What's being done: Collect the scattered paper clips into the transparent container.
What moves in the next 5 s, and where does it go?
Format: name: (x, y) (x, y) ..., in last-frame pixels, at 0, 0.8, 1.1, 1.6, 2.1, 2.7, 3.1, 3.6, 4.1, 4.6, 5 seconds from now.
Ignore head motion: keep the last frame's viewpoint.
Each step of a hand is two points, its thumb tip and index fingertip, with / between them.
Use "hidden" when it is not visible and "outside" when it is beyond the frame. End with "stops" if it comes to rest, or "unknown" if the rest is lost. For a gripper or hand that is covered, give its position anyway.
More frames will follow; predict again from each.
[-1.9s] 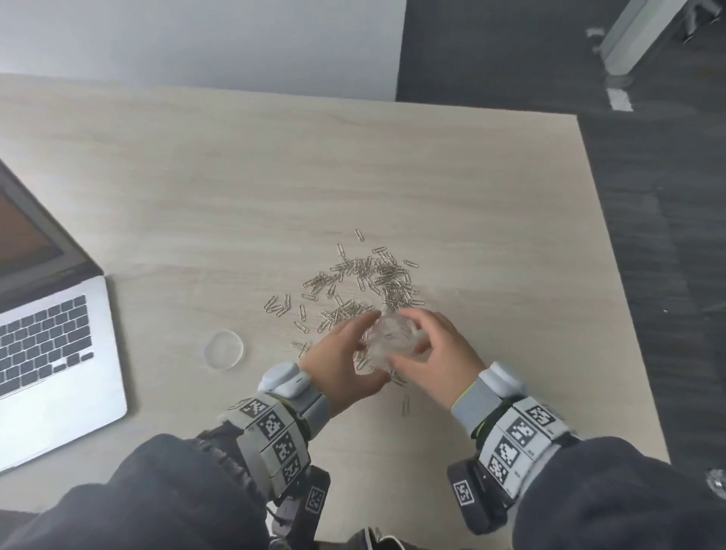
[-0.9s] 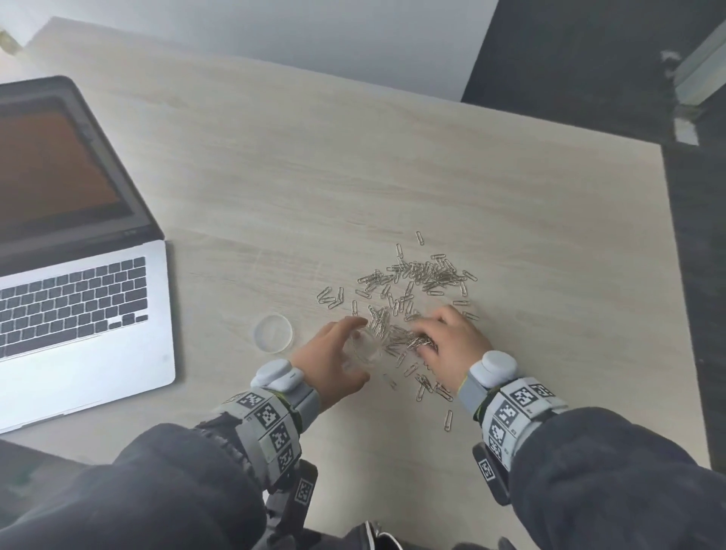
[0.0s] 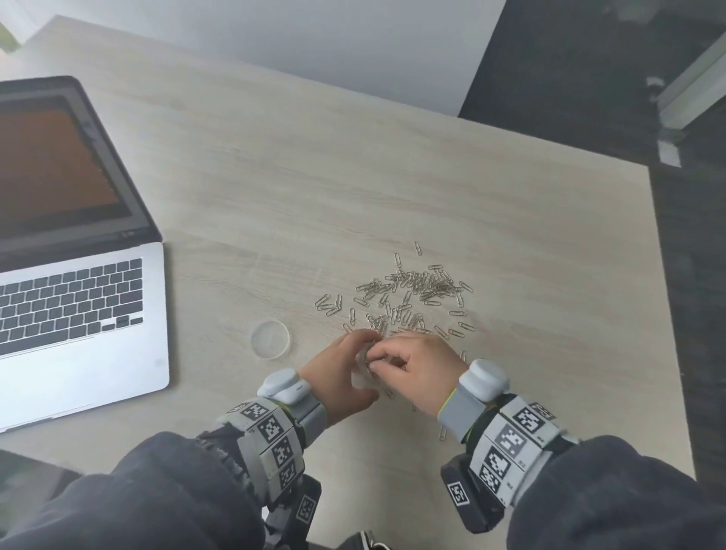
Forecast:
small round transparent container: (369, 363) (335, 354) (345, 358) (376, 371) (378, 376) (380, 376) (379, 377) (380, 379) (370, 373) stops
bunch of metal paper clips: (406, 308) (391, 327) (396, 337) (396, 338) (394, 332) (417, 357) (419, 360) (398, 343) (410, 357) (400, 353) (402, 355)
left hand: (376, 394)/(380, 341) (338, 382)/(336, 331) (349, 385)/(347, 334) (376, 398)/(381, 347) (384, 407)/(385, 357) (386, 406)/(384, 353) (382, 405)/(385, 354) (382, 405)/(385, 354) (369, 399)/(373, 349) stops
right hand: (373, 366)/(366, 362) (381, 362)/(390, 307) (416, 353)/(411, 345) (413, 365)/(410, 361) (404, 374)/(387, 369) (439, 405)/(452, 364) (464, 391)/(455, 383) (418, 381)/(413, 377) (442, 361)/(456, 332) (428, 389)/(422, 378) (422, 377)/(414, 374)

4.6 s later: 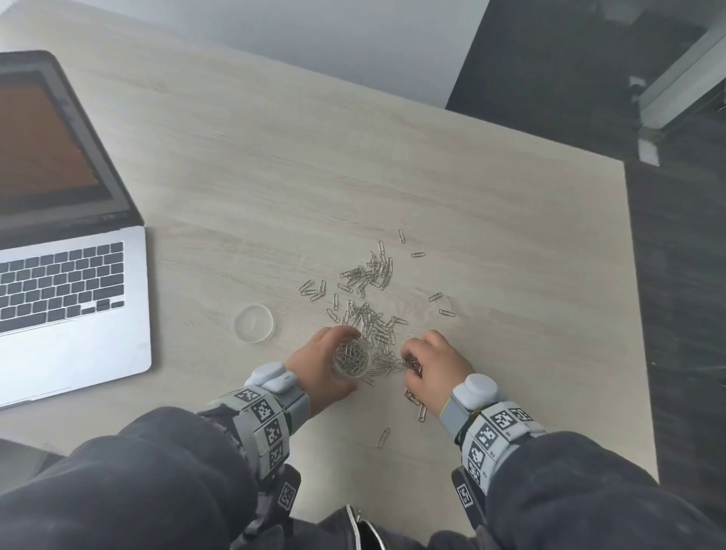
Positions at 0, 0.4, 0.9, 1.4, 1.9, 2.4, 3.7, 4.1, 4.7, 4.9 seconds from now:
small round transparent container: (352, 357) (353, 358) (346, 357) (317, 342) (317, 340) (317, 343) (316, 343) (315, 342) (325, 339) (340, 343)
bunch of metal paper clips: (383, 338) (384, 339) (362, 308) (378, 337) (374, 339) (375, 357) (386, 358) (382, 360) (399, 363) (403, 365)
left hand: (355, 383)/(357, 334) (356, 383)/(357, 334) (357, 381)/(356, 334) (322, 367)/(322, 319) (323, 365)/(321, 316) (323, 369)/(321, 321) (321, 368)/(321, 321) (321, 367)/(321, 320) (332, 366)/(331, 319) (345, 368)/(347, 320)
right hand: (410, 372)/(403, 361) (403, 360)/(395, 356) (351, 349)/(342, 343) (391, 275)/(410, 246) (356, 300)/(355, 279) (324, 302)/(302, 282) (360, 306)/(355, 277) (381, 353)/(368, 334) (396, 380)/(379, 371) (396, 370)/(395, 328)

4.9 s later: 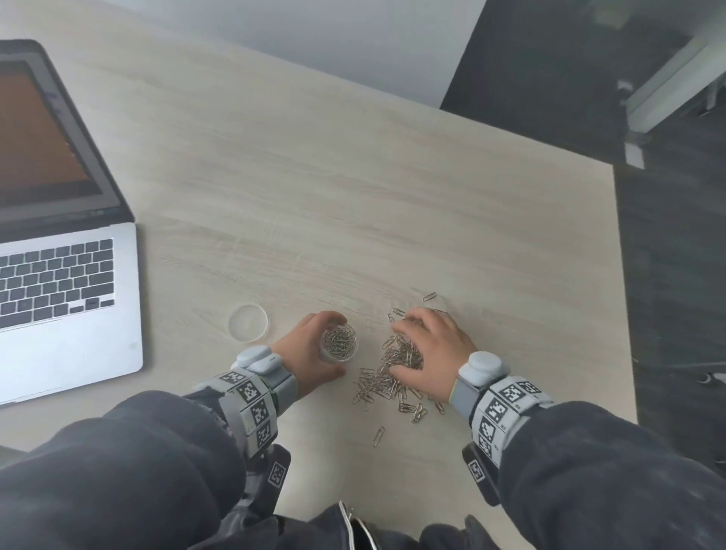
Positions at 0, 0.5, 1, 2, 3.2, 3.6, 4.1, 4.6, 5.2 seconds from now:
small round transparent container: (337, 342) (348, 346) (348, 348) (347, 347) (346, 349) (348, 349) (348, 344) (363, 353) (364, 358)
bunch of metal paper clips: (399, 365) (399, 379) (394, 388) (416, 391) (385, 386) (420, 394) (423, 392) (430, 395) (421, 390)
left hand: (342, 368)/(343, 320) (353, 369)/(354, 322) (357, 374)/(353, 325) (355, 373)/(355, 325) (359, 374)/(357, 328) (354, 375)/(355, 326) (356, 370)/(356, 322) (367, 383)/(371, 334) (367, 386)/(372, 338)
right hand: (392, 370)/(391, 328) (416, 376)/(409, 370) (378, 354)/(369, 354) (414, 355)/(432, 315) (358, 351)/(352, 347) (412, 322)/(404, 309) (437, 371)/(422, 339) (424, 431)/(430, 363) (435, 391)/(429, 387)

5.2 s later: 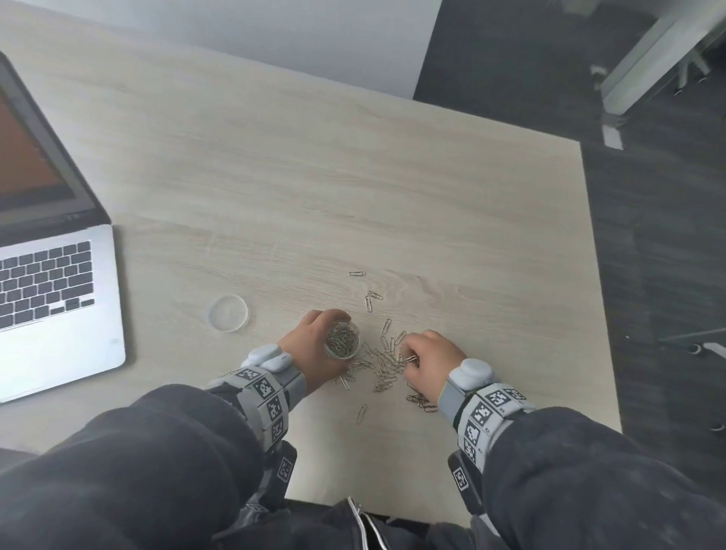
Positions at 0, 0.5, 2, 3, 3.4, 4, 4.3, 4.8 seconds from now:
small round transparent container: (341, 339) (341, 341) (341, 341) (325, 322) (324, 323) (325, 330) (320, 327) (303, 328)
bunch of metal paper clips: (397, 365) (380, 373) (400, 382) (384, 372) (384, 372) (386, 376) (374, 370) (337, 376)
left hand: (346, 366)/(348, 320) (348, 366)/(348, 318) (343, 367)/(346, 319) (331, 348)/(328, 302) (329, 348)/(327, 303) (332, 355)/(329, 310) (328, 353)/(322, 307) (315, 353)/(306, 307)
right hand: (412, 366)/(406, 362) (360, 335)/(357, 333) (408, 358)/(403, 355) (378, 295)/(366, 272) (385, 309)/(363, 287) (401, 341)/(383, 323) (394, 362)/(376, 353) (330, 385)/(331, 367)

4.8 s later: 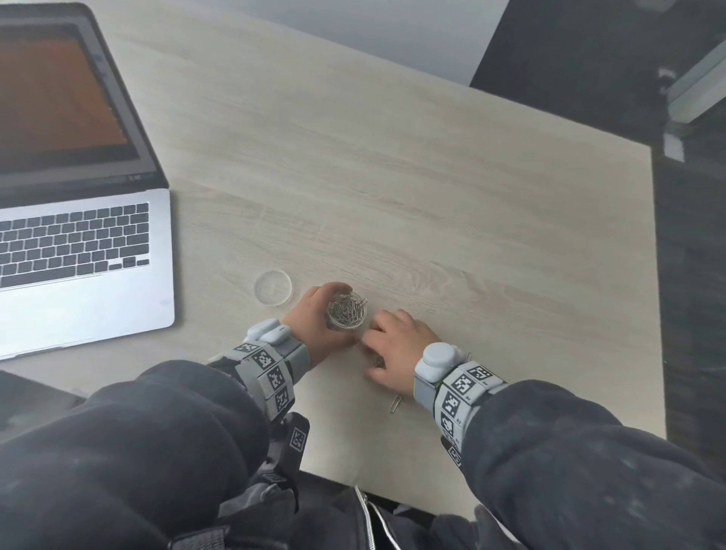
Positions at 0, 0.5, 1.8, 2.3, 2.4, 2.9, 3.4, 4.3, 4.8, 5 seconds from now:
small round transparent container: (347, 311) (353, 309) (416, 338) (415, 341) (414, 341) (413, 341) (407, 341) (414, 343) stops
bunch of metal paper clips: (379, 363) (429, 391) (459, 384) (455, 389) (456, 389) (456, 395) (452, 398) (456, 390) (441, 387) (448, 388)
left hand: (357, 337)/(351, 290) (360, 334)/(354, 289) (405, 363)/(410, 316) stops
right hand: (369, 371)/(371, 353) (417, 380)/(418, 377) (450, 414)/(450, 363) (464, 388)/(459, 381) (466, 387)/(462, 381) (437, 346)/(433, 342) (421, 336)/(403, 326) (464, 368)/(450, 349) (426, 407)/(420, 350) (434, 405)/(433, 361)

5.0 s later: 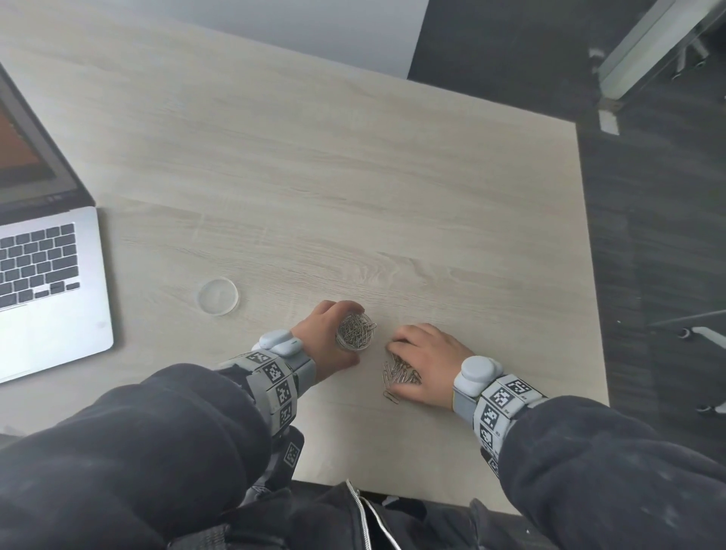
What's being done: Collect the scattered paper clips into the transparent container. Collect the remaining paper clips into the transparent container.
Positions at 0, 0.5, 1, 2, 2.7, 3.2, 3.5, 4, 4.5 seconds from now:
small round transparent container: (355, 331) (355, 330) (355, 330) (351, 333) (386, 328) (390, 320) stops
bunch of metal paper clips: (400, 372) (408, 374) (411, 369) (358, 324) (425, 378) (431, 378) (426, 372) (434, 376) (431, 377)
left hand: (358, 359)/(361, 311) (359, 359)/(361, 311) (359, 359)/(363, 311) (359, 358)/(362, 314) (386, 355)/(387, 308) (396, 350)/(396, 295) (418, 361)/(427, 348) (414, 393)/(426, 359) (418, 368)/(416, 376)
right hand: (389, 390)/(386, 349) (403, 370)/(393, 357) (411, 362)/(400, 353) (360, 328)/(353, 320) (442, 358)/(420, 331) (436, 389)/(430, 350) (425, 388)/(426, 361) (431, 390)/(433, 360) (435, 378)/(432, 377)

